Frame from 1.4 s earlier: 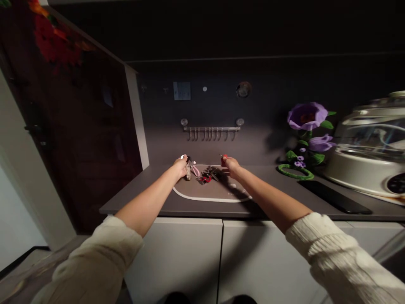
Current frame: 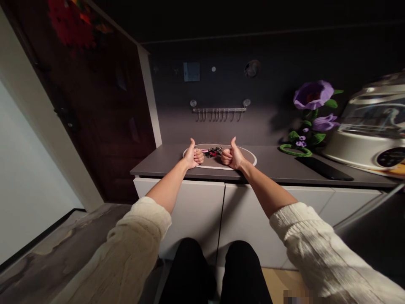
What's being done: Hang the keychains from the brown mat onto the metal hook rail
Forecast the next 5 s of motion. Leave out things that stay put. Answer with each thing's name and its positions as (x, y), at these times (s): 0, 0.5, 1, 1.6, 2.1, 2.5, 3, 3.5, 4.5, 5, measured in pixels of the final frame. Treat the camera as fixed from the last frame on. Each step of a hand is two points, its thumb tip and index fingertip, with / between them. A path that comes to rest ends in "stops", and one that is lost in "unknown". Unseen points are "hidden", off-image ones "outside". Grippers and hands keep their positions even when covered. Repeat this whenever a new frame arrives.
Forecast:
left hand: (191, 138)/(194, 153) (194, 135)/(196, 151) (199, 133)/(198, 134) (201, 148)/(200, 149) (199, 150)/(199, 151) (198, 149)/(200, 150) (200, 146)/(199, 146) (198, 140)/(197, 140) (200, 142)/(200, 141) (201, 138)/(201, 140)
right hand: (235, 137)/(231, 154) (231, 136)/(229, 153) (210, 130)/(209, 136) (206, 146)/(204, 146) (205, 148)/(203, 149) (204, 149)/(203, 149) (205, 149)/(203, 149) (201, 146)/(200, 144) (202, 139)/(203, 141) (203, 140)/(204, 140)

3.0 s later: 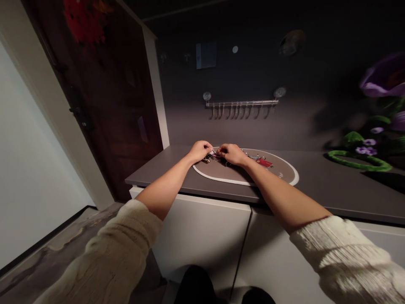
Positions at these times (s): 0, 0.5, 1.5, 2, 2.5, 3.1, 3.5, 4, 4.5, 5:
keychain with brown and gold strap: (209, 156) (208, 155) (214, 156) (216, 155) (217, 143) (212, 124) (212, 124) (212, 128) stops
left hand: (213, 150)/(213, 150) (211, 142)/(211, 143) (214, 146)/(215, 144) (216, 141)/(215, 142) (206, 134)/(208, 138) (200, 137)/(203, 140) (200, 137)/(203, 141) (200, 138)/(203, 141) (200, 138)/(203, 142) (201, 142)/(204, 144)
right hand: (220, 154)/(217, 154) (215, 150)/(214, 148) (217, 141)/(218, 144) (218, 143)/(220, 143) (216, 129)/(218, 131) (215, 111)/(217, 112) (217, 113)/(216, 112) (214, 116)/(215, 116) unknown

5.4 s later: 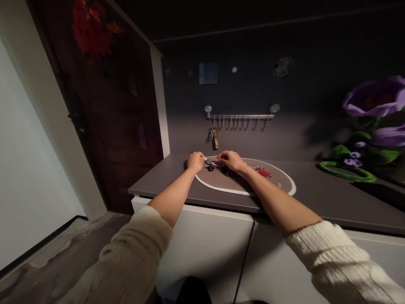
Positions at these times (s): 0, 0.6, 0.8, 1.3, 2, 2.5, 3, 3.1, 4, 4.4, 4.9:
keychain with pink loop: (216, 164) (214, 165) (214, 163) (213, 159) (213, 158) (213, 158) (219, 153) (219, 152) (213, 131) (213, 135) (217, 138)
left hand: (205, 158)/(205, 159) (206, 158)/(206, 160) (206, 155)/(207, 157) (206, 148)/(209, 150) (209, 146)/(211, 148) (210, 147)/(212, 149) (210, 151)/(212, 154) stops
right hand: (220, 160)/(218, 160) (217, 162)/(216, 163) (217, 161)/(215, 162) (217, 156)/(216, 156) (213, 151)/(214, 152) (215, 150)/(217, 151) (226, 141)/(227, 143) (226, 139)/(227, 142) (223, 127)/(223, 124) (221, 129)/(221, 128) (221, 132)/(221, 132)

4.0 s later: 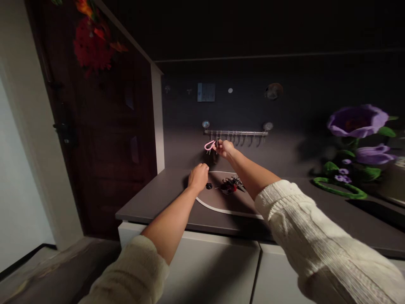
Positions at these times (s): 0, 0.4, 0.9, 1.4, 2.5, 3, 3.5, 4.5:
small key with round black fob: (209, 186) (209, 186) (209, 186) (209, 186) (211, 186) (212, 183) (212, 180) (213, 177)
left hand: (207, 168)/(208, 171) (206, 168)/(207, 171) (205, 167)/(206, 170) (205, 169)/(206, 171) (208, 185)/(211, 184) (209, 182)/(211, 182) (211, 176)/(211, 176) (211, 171)/(211, 172)
right hand: (219, 142)/(220, 140) (217, 144)/(218, 143) (217, 147)/(217, 147) (220, 155)/(223, 151) (217, 180)/(215, 181) (217, 181)/(214, 182) (215, 175)/(213, 172) (216, 174)/(213, 171)

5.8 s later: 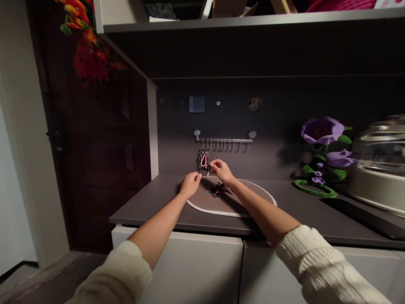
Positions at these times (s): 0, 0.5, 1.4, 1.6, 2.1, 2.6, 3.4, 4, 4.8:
small key with round black fob: (209, 169) (211, 153) stops
left hand: (201, 174)/(201, 180) (203, 178)/(202, 183) (203, 179)/(203, 184) (203, 179)/(202, 184) (202, 178)/(202, 183) (205, 182)/(206, 183) (215, 188)/(216, 189) (211, 183)/(213, 184) (212, 179)/(211, 180)
right hand: (210, 164)/(211, 165) (213, 148)/(213, 148) (212, 149)/(211, 149) (212, 150)/(211, 151) (213, 154)/(212, 153) (212, 157)/(212, 156) (222, 177)/(219, 176) (219, 181)/(216, 180) (215, 180)/(214, 181)

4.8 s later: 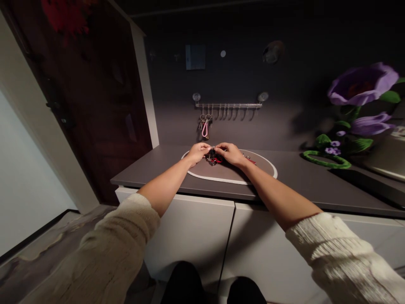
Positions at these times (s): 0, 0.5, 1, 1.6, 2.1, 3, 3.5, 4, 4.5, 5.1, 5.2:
small bunch of black keys: (213, 154) (214, 154) (216, 150) (219, 124) (220, 117) (219, 120) (220, 121) stops
left hand: (212, 148)/(211, 149) (214, 148)/(212, 149) (213, 148)/(213, 149) (209, 148)/(210, 150) (209, 148)/(211, 151) (210, 148)/(211, 151) (210, 148)/(211, 150) (210, 150)/(212, 151) (213, 152)/(214, 153) (217, 158)/(217, 158) (217, 159)/(217, 159)
right hand: (215, 149)/(214, 150) (216, 148)/(215, 150) (217, 144)/(218, 146) (222, 120)/(222, 122) (224, 113)/(222, 113) (223, 116)/(222, 117) (221, 119)/(221, 119) (221, 121)/(221, 121) (220, 123)/(220, 121) (222, 143)/(221, 143) (221, 144)/(220, 145)

